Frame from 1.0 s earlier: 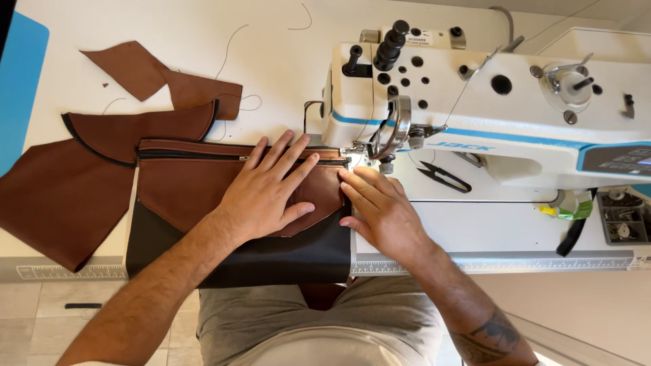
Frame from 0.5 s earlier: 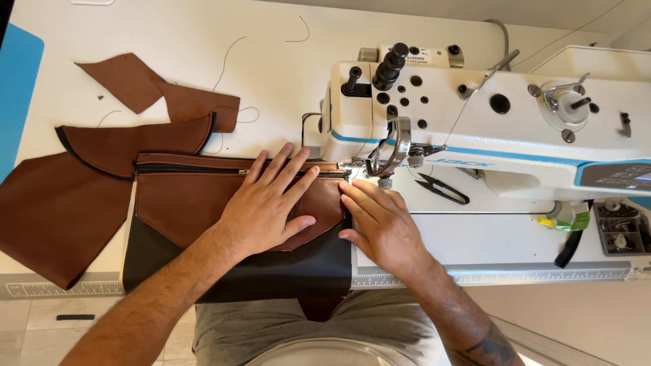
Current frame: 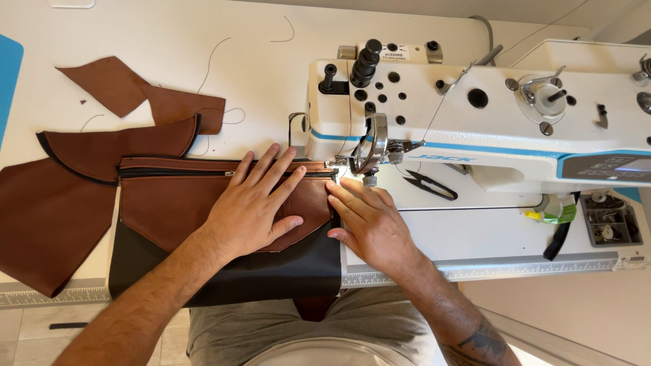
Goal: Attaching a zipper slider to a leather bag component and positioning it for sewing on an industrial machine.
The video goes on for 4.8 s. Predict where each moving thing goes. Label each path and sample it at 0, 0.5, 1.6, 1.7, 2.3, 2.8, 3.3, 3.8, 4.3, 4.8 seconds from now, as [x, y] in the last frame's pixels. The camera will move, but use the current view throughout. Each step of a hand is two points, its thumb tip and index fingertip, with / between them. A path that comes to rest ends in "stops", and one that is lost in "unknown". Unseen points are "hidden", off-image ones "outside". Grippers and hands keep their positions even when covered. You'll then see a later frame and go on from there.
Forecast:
left hand: [303, 219]/[305, 169] [301, 220]/[302, 170] [325, 233]/[322, 175] stops
right hand: [324, 232]/[329, 196] [324, 235]/[328, 198] [516, 251]/[504, 229] [508, 250]/[496, 231] [555, 221]/[547, 215] [356, 207]/[359, 189] [347, 207]/[361, 181] stops

